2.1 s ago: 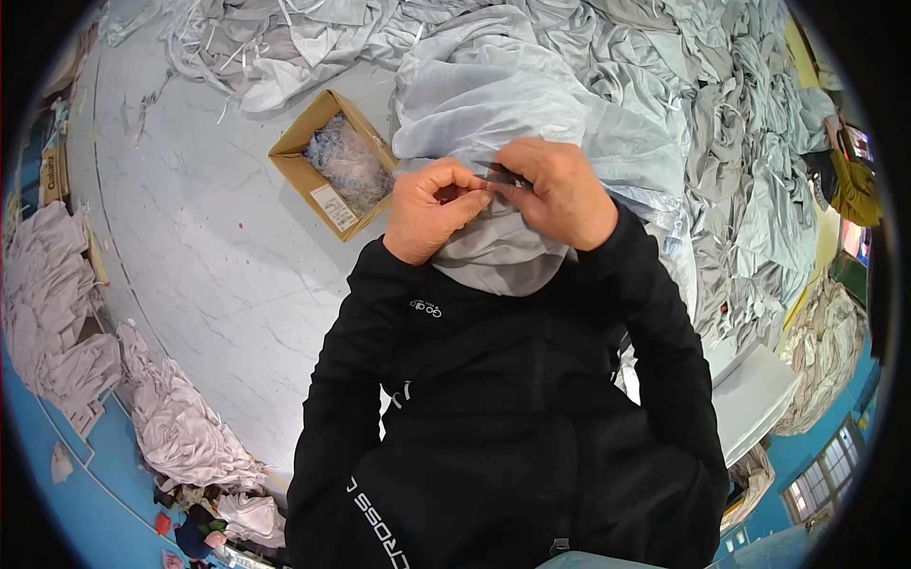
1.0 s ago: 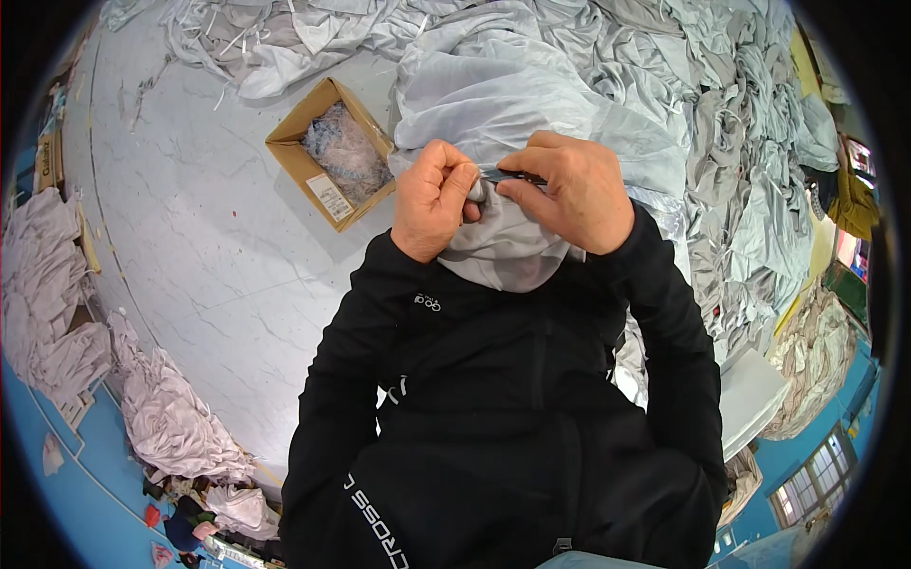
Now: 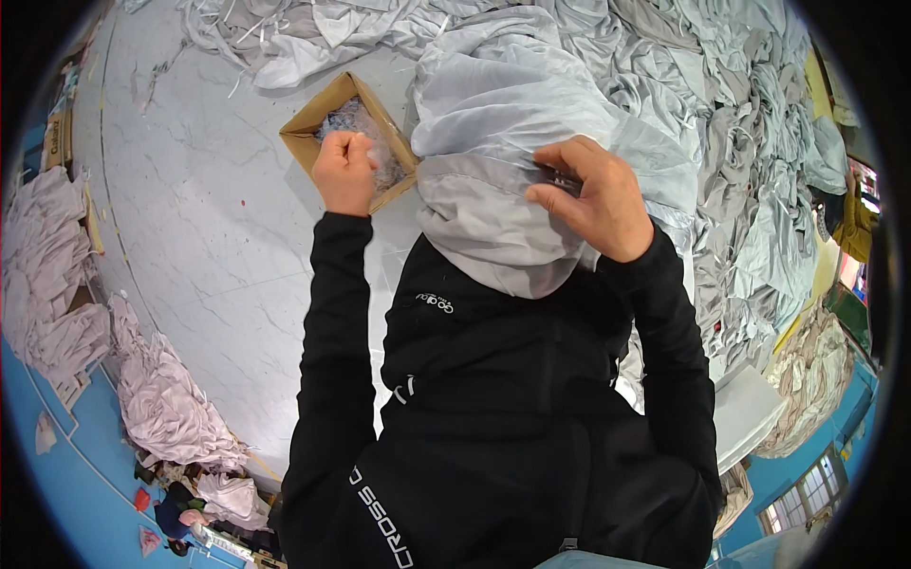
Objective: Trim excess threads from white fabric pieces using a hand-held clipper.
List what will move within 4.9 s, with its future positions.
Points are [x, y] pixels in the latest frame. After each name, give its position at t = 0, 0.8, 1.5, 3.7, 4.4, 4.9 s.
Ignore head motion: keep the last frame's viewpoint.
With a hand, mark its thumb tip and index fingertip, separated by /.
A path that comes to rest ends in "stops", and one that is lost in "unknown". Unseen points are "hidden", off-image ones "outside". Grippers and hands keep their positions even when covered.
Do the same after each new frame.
black thread clipper: [561, 179] [672, 247] [639, 223] [542, 183] [579, 190] [586, 190]
pale grey-white fabric piece: [512, 142] [552, 134] [556, 141] [555, 130] [547, 130] [526, 121]
left hand: [373, 140]/[368, 138] [420, 159]/[425, 146] [438, 208]/[451, 188] unknown
right hand: [539, 185]/[547, 156] [656, 243]/[662, 234] [633, 227]/[638, 212] [540, 196]/[550, 169] [560, 193]/[566, 164] [569, 195]/[575, 171]

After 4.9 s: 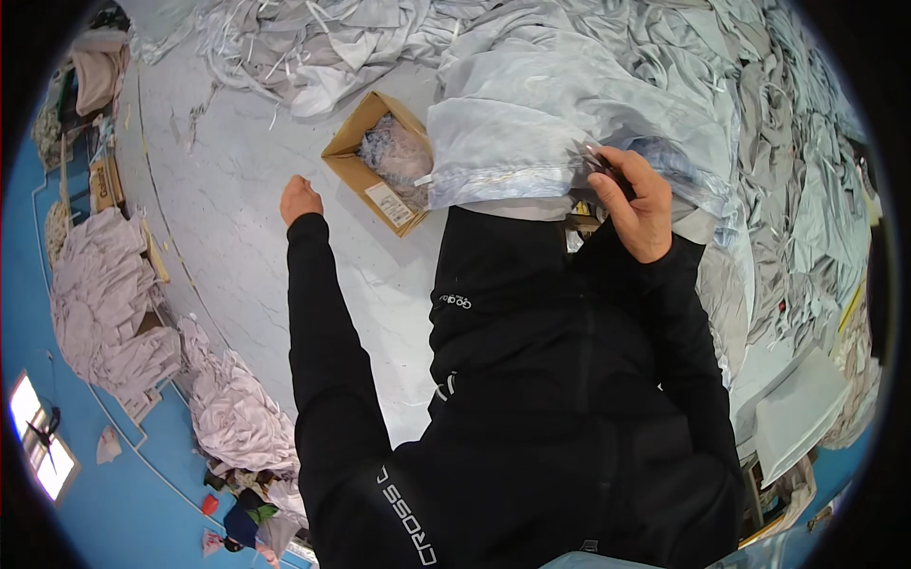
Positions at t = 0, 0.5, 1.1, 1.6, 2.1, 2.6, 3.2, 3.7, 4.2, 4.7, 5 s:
black thread clipper: [611, 171] [627, 156] [643, 152] [645, 168] [710, 177] [693, 149] [666, 126] [607, 181] [608, 169] [555, 169] [574, 176]
pale grey-white fabric piece: [555, 111] [555, 111] [555, 111] [555, 111] [570, 135] [561, 127] [561, 127] [572, 115] [585, 114] stops
left hand: [306, 179]/[303, 184] [305, 176]/[305, 180] [273, 163]/[272, 166] [402, 150]/[388, 139] [455, 114]/[448, 111] [439, 98]/[442, 106] [379, 175]/[364, 168] [527, 192]/[521, 162] [546, 193]/[537, 151] [525, 182]/[528, 142] [526, 182]/[527, 142]
right hand: [594, 178]/[597, 153] [624, 171]/[623, 145] [639, 166]/[641, 140] [641, 179]/[643, 152] [700, 181]/[697, 153] [688, 154]/[685, 136] [660, 131]/[657, 109] [586, 185]/[588, 159] [592, 172]/[592, 149] [539, 173]/[549, 158] [549, 181]/[558, 170]

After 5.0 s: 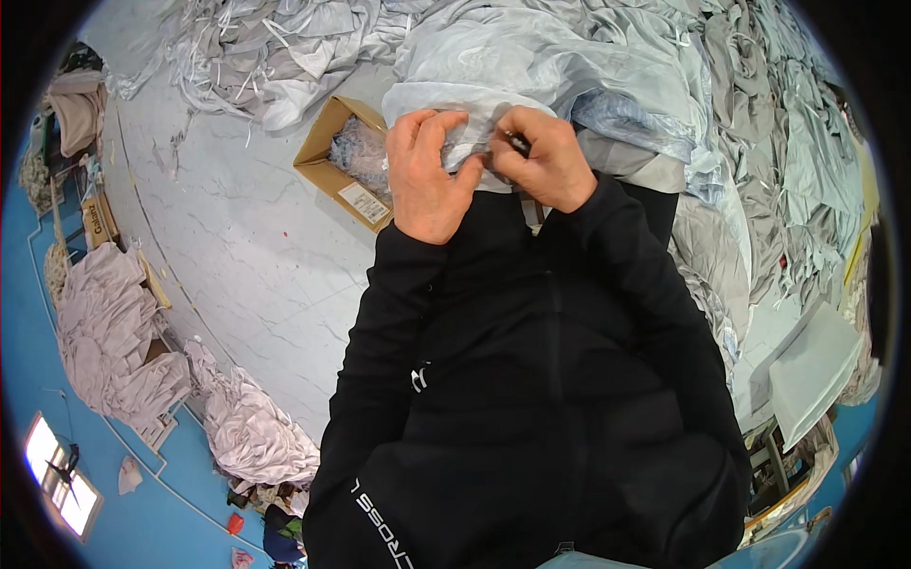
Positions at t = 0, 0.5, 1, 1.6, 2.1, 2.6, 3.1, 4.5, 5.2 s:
black thread clipper: [518, 144] [570, 120] [564, 121] [490, 148] [485, 152] [502, 176] [490, 174] [474, 155] [543, 134]
left hand: [471, 158]/[461, 117] [480, 159]/[465, 116] [481, 160]/[481, 149] [415, 149]/[412, 165] [395, 214]/[398, 207] [439, 230]/[447, 242] [453, 234]/[458, 245] [456, 176]/[428, 160] [469, 172]/[458, 147]
right hand: [493, 153]/[501, 140] [532, 129]/[539, 135] [521, 141]/[525, 138] [471, 159]/[471, 127] [470, 165]/[468, 132] [501, 187]/[497, 158] [492, 181]/[486, 160] [472, 162]/[480, 148] [510, 147]/[523, 151]

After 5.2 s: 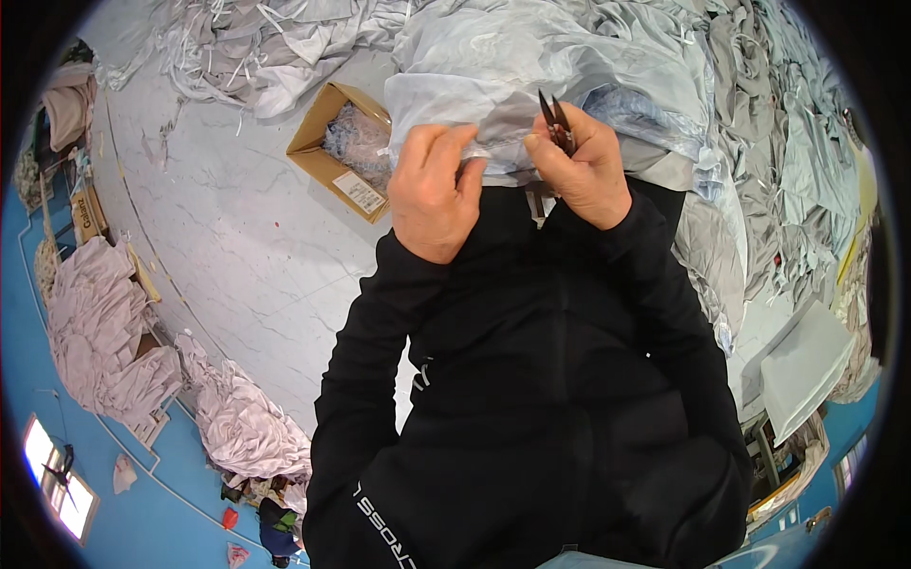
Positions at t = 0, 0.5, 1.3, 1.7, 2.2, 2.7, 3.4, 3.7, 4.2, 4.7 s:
black thread clipper: [558, 127] [538, 149] [498, 161] [528, 154] [559, 153] [533, 143] [523, 150] [532, 150] [544, 145] [494, 146]
left hand: [478, 163]/[468, 137] [459, 143]/[450, 149] [457, 153]/[451, 166] [388, 155]/[392, 168] [335, 172]/[319, 161] [479, 162]/[473, 128] [477, 167]/[470, 125] [480, 167]/[470, 125] [475, 168]/[466, 126] [468, 167]/[463, 126]
right hand: [523, 139]/[537, 143] [521, 159]/[523, 140] [499, 172]/[494, 143] [513, 162]/[508, 132] [529, 149]/[532, 129] [499, 157]/[499, 137] [498, 155]/[508, 150] [506, 152]/[515, 145] [510, 150]/[521, 146] [484, 154]/[491, 144]

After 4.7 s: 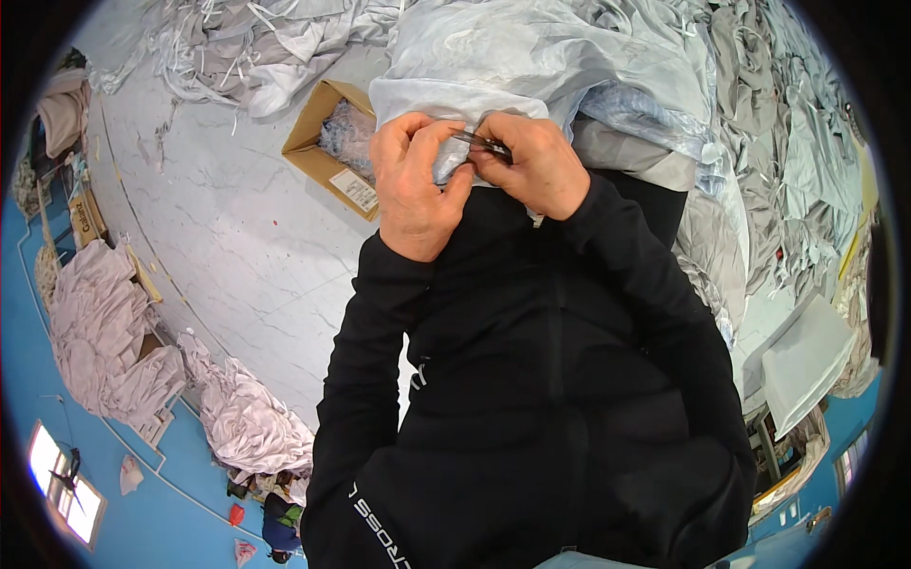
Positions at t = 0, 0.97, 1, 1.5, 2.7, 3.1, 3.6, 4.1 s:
black thread clipper: [490, 145] [522, 147] [519, 148] [514, 149] [507, 176] [483, 179] [506, 168] [539, 144]
left hand: [463, 168]/[457, 127] [479, 165]/[475, 128] [477, 166]/[474, 127] [474, 168]/[474, 127] [450, 167]/[447, 169] [454, 174]/[448, 178] [371, 167]/[369, 170] [448, 172]/[455, 140]
right hand: [480, 154]/[487, 144] [494, 159]/[500, 150] [492, 159]/[498, 150] [494, 153]/[500, 156] [509, 189]/[503, 151] [497, 193]/[490, 162] [510, 181]/[506, 155] [512, 144]/[502, 135]

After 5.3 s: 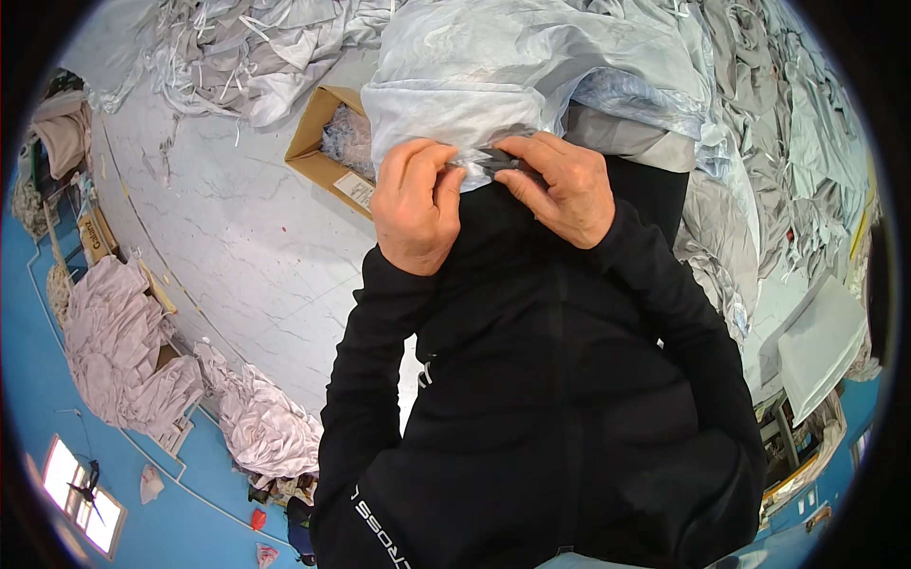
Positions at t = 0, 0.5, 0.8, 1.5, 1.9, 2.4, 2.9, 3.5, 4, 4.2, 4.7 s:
black thread clipper: [500, 161] [499, 169] [487, 174] [479, 176] [545, 140] [517, 152] [497, 145] [534, 139] [536, 142] [551, 134] [651, 113]
left hand: [450, 168]/[446, 155] [451, 166]/[450, 164] [450, 173]/[447, 174] [453, 175]/[449, 177] [338, 179]/[332, 177] [462, 173]/[451, 133] [456, 169]/[439, 122] [451, 172]/[425, 122] [424, 177]/[386, 129] [413, 181]/[381, 138] [399, 170]/[386, 148]
right hand: [505, 176]/[502, 146] [504, 184]/[501, 154] [499, 185]/[496, 159] [497, 188]/[489, 162] [525, 153]/[526, 128] [487, 170]/[486, 143] [486, 153]/[494, 142] [505, 143]/[511, 139] [507, 148]/[512, 135] [522, 138]/[529, 137] [621, 105]/[626, 107]

